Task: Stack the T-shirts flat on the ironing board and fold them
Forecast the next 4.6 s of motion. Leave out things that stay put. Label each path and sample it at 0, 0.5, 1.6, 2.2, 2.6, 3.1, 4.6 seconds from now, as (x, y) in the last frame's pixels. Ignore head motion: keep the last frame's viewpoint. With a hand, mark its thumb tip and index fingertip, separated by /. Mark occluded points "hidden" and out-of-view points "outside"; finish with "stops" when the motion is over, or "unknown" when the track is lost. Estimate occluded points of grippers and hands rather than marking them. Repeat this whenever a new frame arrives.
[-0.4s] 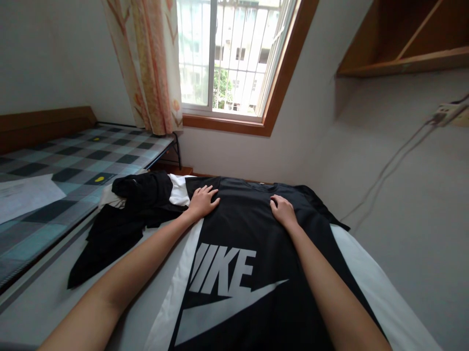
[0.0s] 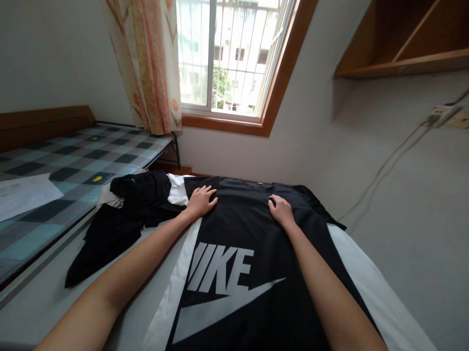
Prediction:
black T-shirt with small Life print: (123, 216) (123, 216) (121, 214) (130, 217) (163, 256) (169, 250) (157, 294)
left hand: (217, 198)/(216, 190) (217, 198)/(216, 191) (152, 203)/(158, 193) (203, 143)/(200, 140) (191, 196)/(205, 180) (161, 207)/(172, 197) (204, 198)/(205, 187)
right hand: (270, 201)/(267, 198) (269, 200)/(267, 198) (270, 201)/(267, 198) (227, 197)/(226, 180) (234, 206)/(231, 201) (224, 213)/(218, 203) (212, 185)/(221, 171)

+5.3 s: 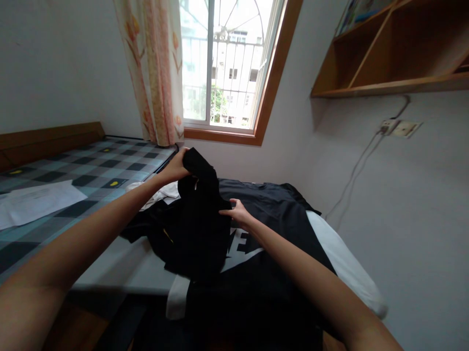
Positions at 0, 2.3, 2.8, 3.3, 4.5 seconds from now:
black T-shirt with small Life print: (194, 224) (248, 174) (248, 240) (238, 255) (238, 258)
left hand: (197, 173)/(194, 155) (179, 114)/(175, 125) (211, 158)/(208, 155) (213, 189)/(215, 187) (212, 185)/(210, 183)

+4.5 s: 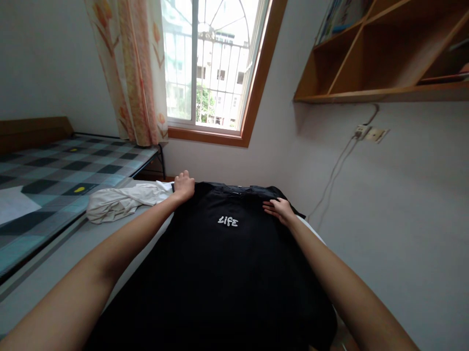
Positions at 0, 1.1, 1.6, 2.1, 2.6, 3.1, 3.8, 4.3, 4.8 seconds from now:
black T-shirt with small Life print: (224, 268) (244, 224) (238, 238) (237, 236) (239, 236) (238, 237) (240, 284) stops
plain off-white T-shirt: (121, 202) (121, 202) (121, 202) (121, 202) (121, 202) (121, 202) (121, 202) (107, 205) (197, 179)
left hand: (196, 190)/(193, 187) (191, 144)/(190, 145) (196, 184)/(198, 180) (227, 185)/(224, 187) (205, 184)/(204, 182) (194, 180)/(190, 180) (162, 190)/(155, 183) (133, 183)/(127, 185) (198, 140)/(205, 159)

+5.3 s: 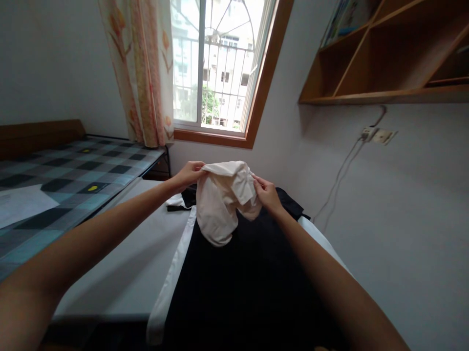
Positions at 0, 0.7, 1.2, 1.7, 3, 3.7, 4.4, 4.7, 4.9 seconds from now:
plain off-white T-shirt: (224, 198) (230, 196) (251, 199) (270, 204) (286, 211) (245, 223) (250, 239) (277, 240) (278, 222)
left hand: (215, 170)/(210, 173) (200, 162)/(193, 172) (210, 205)/(206, 199) (209, 185)/(205, 183) (233, 207)/(225, 204) (227, 184)/(219, 183) (240, 223)/(249, 213) (254, 210)/(248, 210) (244, 187)/(238, 192)
right hand: (252, 180)/(248, 176) (276, 174)/(274, 174) (322, 143)/(314, 150) (381, 125)/(365, 135) (325, 154)/(331, 149) (276, 192)/(285, 190) (254, 208)/(250, 206) (279, 194)/(274, 195) (296, 196)/(293, 197)

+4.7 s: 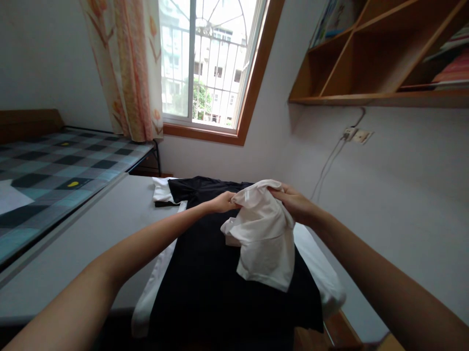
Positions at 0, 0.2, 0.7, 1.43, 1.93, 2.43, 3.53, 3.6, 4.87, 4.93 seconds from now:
plain off-white T-shirt: (262, 232) (264, 215) (250, 214) (246, 197) (252, 155) (243, 239) (230, 229) (230, 230) (232, 237) (231, 238)
left hand: (242, 204)/(236, 204) (232, 182)/(227, 187) (212, 195)/(217, 192) (209, 170)/(209, 171) unknown
right hand: (264, 188)/(260, 189) (280, 190)/(278, 191) (270, 187)/(264, 199) (268, 191)/(268, 188) (296, 132)/(300, 130) (304, 137)/(293, 138) (270, 170)/(266, 169) (263, 172)/(263, 169) (270, 187)/(272, 185) (271, 189)/(272, 185)

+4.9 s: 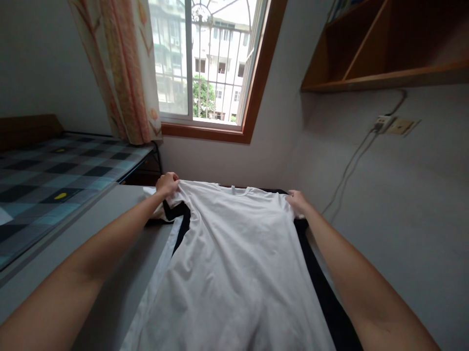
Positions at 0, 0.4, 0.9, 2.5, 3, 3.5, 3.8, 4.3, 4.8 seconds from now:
plain off-white T-shirt: (238, 263) (235, 275) (233, 290) (242, 271) (239, 269) (240, 265) (240, 269) (238, 277) (237, 282)
left hand: (181, 181)/(178, 181) (189, 231)/(175, 235) (180, 276)/(161, 272) unknown
right hand: (285, 197)/(286, 191) (282, 224)/(291, 231) (291, 273)/(311, 286) (301, 212)/(300, 206) (305, 206)/(304, 207) (294, 203)/(297, 209) (280, 218)/(278, 209) (266, 247)/(261, 232) (266, 247)/(261, 232)

